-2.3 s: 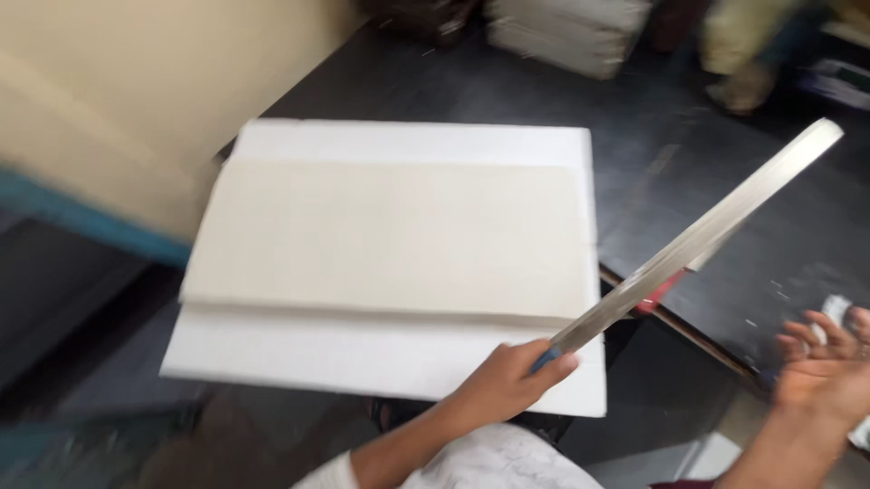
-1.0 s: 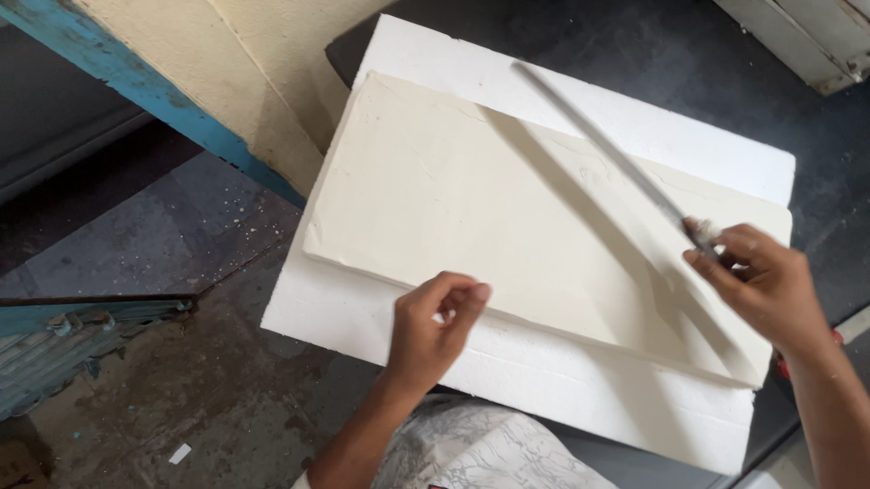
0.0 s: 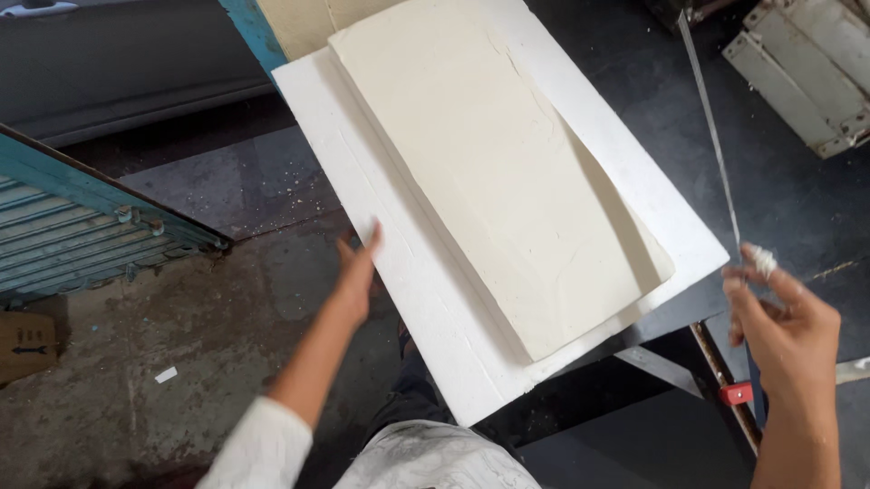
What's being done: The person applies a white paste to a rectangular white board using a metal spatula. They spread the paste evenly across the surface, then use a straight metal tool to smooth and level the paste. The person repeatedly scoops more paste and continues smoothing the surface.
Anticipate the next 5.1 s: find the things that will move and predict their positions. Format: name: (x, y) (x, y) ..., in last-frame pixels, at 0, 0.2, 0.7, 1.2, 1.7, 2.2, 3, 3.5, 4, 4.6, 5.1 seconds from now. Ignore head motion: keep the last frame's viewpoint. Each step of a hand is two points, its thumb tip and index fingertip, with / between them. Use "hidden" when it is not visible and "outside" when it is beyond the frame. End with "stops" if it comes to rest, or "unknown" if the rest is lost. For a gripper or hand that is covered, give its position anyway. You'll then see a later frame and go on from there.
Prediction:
white foam board with frosted rectangular cake: (496, 183) (506, 192) (467, 172) (471, 172) (468, 174) (457, 178) (468, 154) stops
long serrated knife with blue handle: (731, 217) (740, 249) (631, 127) (595, 47) (566, 89) (535, 187) (713, 315) outside outside (744, 363) (640, 288)
left hand: (380, 229)/(354, 235) (432, 285)/(385, 270) (350, 224)/(310, 212) (362, 233)/(317, 225) (362, 234)/(316, 230) (350, 245)/(308, 241) (457, 269)/(434, 234) (633, 478)/(582, 474) (593, 476)/(540, 466) (539, 392)/(510, 386) (469, 318)/(459, 314)
right hand: (735, 283)/(749, 252) (739, 298)/(753, 266) (654, 191)/(660, 171) (613, 97)/(619, 86) (593, 141)/(595, 131) (592, 235)/(588, 232) (671, 386)/(708, 356) outside outside (650, 387)/(706, 368) (617, 361)/(639, 342)

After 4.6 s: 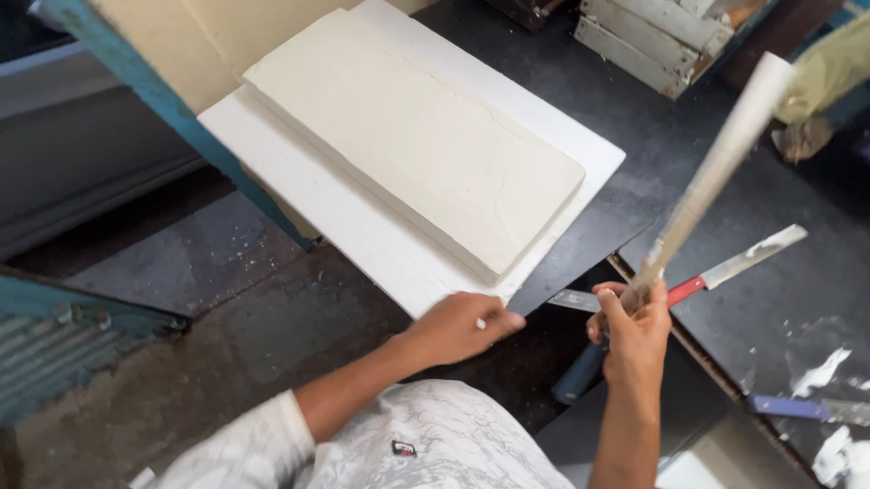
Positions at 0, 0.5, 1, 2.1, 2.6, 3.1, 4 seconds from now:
long serrated knife with blue handle: (673, 238) (577, 210) (559, 204) (789, 286) (753, 353) (687, 317) (594, 204)
left hand: (520, 322)/(497, 331) (442, 284)/(433, 285) (447, 277)/(437, 277) (668, 370)/(634, 373) (644, 369)/(606, 369) (544, 354)/(520, 354) (219, 72)/(222, 71)
right hand: (610, 286)/(649, 256) (579, 278)/(591, 256) (569, 275)/(575, 259) (760, 313)/(748, 297) (858, 346)/(847, 326) outside/(860, 343) (564, 264)/(589, 244)

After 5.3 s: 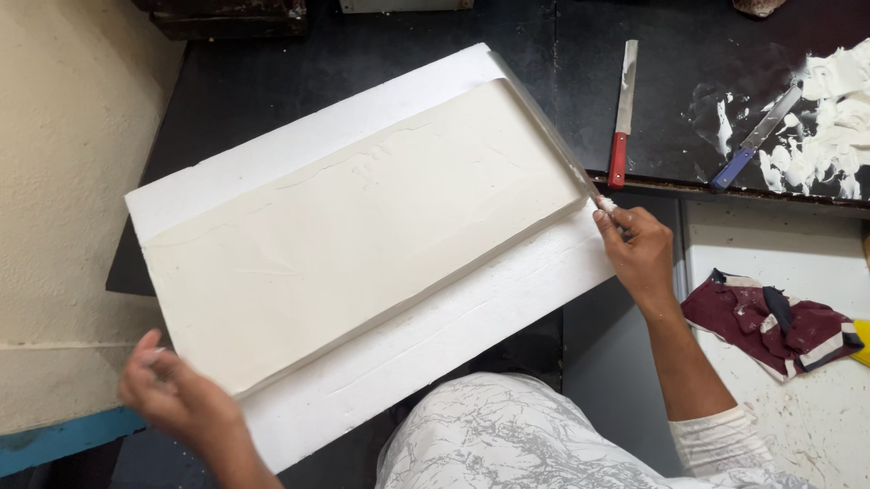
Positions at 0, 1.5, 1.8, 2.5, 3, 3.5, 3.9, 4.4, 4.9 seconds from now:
long serrated knife with blue handle: (564, 153) (529, 175) (521, 176) (475, 203) (445, 215) (416, 227) (393, 237) (369, 245) (347, 256)
left hand: (148, 352)/(160, 341) (435, 294)/(424, 286) (426, 298)/(416, 290) (410, 313)/(401, 303) (394, 324)/(385, 314) (370, 337)/(363, 325) (344, 347)/(338, 337) (326, 354)/(322, 343) (322, 358)/(317, 349)
right hand: (596, 216)/(604, 209) (564, 237)/(572, 233) (557, 244)/(565, 238) (520, 270)/(527, 264) (498, 289)/(505, 279) (472, 299)/(479, 289) (452, 305)/(460, 296) (435, 311)/(442, 299) (420, 317)/(425, 304)

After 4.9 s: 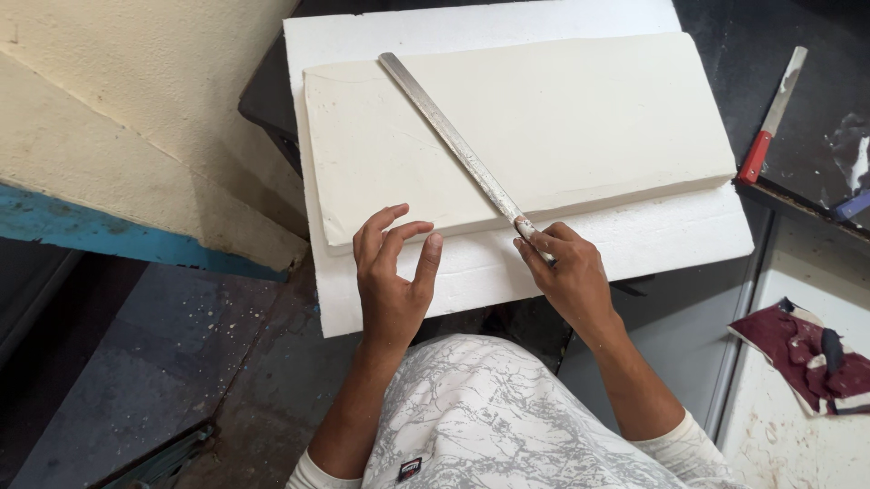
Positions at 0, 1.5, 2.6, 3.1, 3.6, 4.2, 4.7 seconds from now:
white foam board with frosted rectangular cake: (514, 147) (514, 147) (514, 147) (514, 147) (514, 147) (514, 147) (537, 149)
long serrated knife with blue handle: (472, 163) (419, 252) outside (856, 243) (810, 252) (828, 139) (724, 100)
left hand: (440, 239)/(431, 232) (438, 240)/(429, 235) (724, 320)/(687, 308) (739, 293)/(691, 312) (700, 315)/(677, 329) (581, 291)/(545, 337) (472, 265)/(468, 275)
right hand: (519, 245)/(524, 236) (503, 295)/(495, 284) (786, 241)/(784, 216) outside outside (768, 194)/(782, 161) (697, 165)/(707, 125)

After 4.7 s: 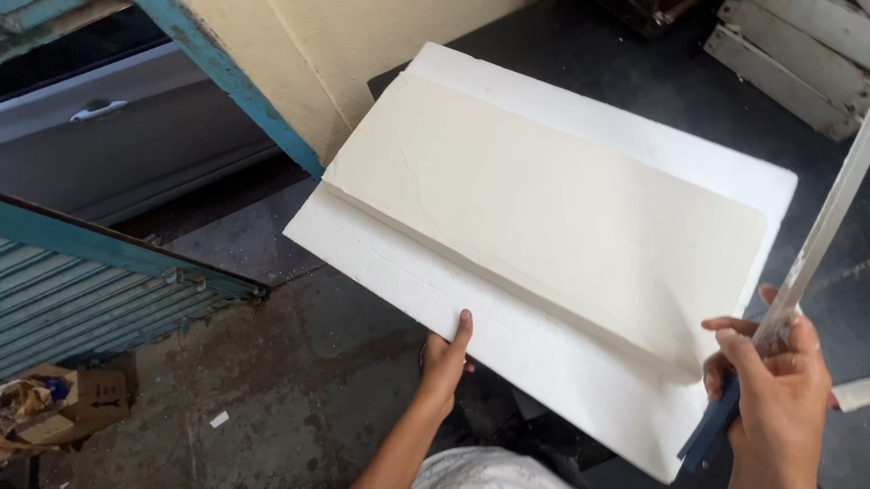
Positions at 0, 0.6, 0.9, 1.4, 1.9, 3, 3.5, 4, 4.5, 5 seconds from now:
white foam board with frosted rectangular cake: (541, 231) (517, 210) (480, 195) (478, 189) (466, 182) (475, 221) (462, 219) (462, 224) (586, 250) (586, 250)
long serrated knife with blue handle: (795, 278) (752, 291) (771, 248) (722, 209) (706, 205) (756, 239) (681, 217) (638, 231) (809, 311) outside
left hand: (466, 314)/(468, 325) (430, 287)/(383, 288) (374, 260)/(335, 254) (368, 255)/(337, 250) (359, 254)/(326, 260) (381, 283)/(352, 279) (378, 290)/(350, 284) (373, 290)/(343, 287) (373, 270)/(334, 262) (794, 472)/(786, 437)
right hand: (732, 333)/(769, 298) (717, 379)/(736, 355) (739, 358)/(762, 329) (701, 298)/(728, 265) (687, 300)/(715, 266) (726, 323)/(756, 292) (647, 305)/(680, 254) (609, 315)/(627, 266) (777, 374)/(776, 348) outside

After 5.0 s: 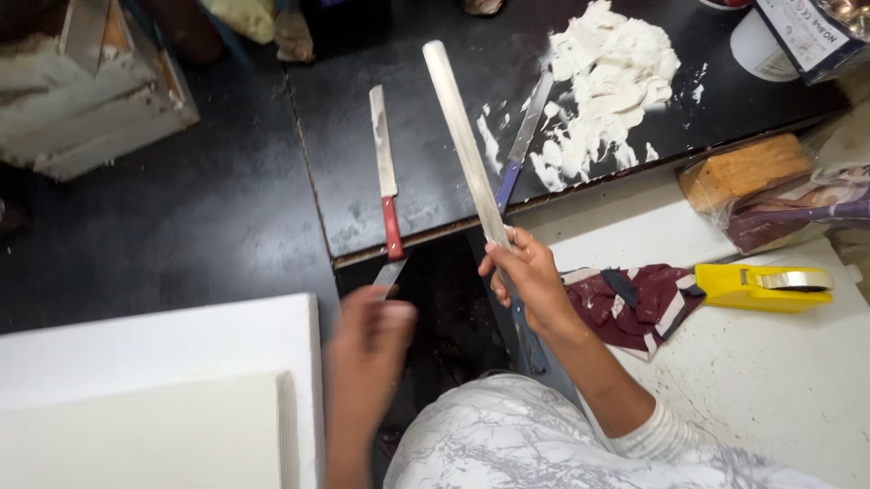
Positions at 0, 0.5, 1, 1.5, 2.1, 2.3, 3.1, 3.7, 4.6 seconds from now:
long serrated knife with blue handle: (485, 206) (462, 156) (372, 143) (333, 141) (334, 121) stops
small metal spatula with purple-blue handle: (525, 139) (525, 139) (543, 138) (533, 137) (566, 230) (614, 240) (511, 187) (550, 164) (613, 183)
left hand: (393, 323)/(379, 303) (469, 269)/(462, 281) (395, 231)/(384, 240) (356, 215)/(319, 195) (414, 168)/(392, 150) (393, 154)/(386, 148) (388, 150)/(378, 158) (385, 156)/(373, 163) (380, 153)/(375, 158)
right hand: (489, 246)/(487, 239) (517, 187)/(508, 180) (495, 190)/(516, 166) (486, 189)/(518, 150) (555, 265)/(562, 252) (607, 253)/(617, 231) (528, 212)/(531, 200) (554, 195)/(556, 180) (611, 187)/(618, 184)

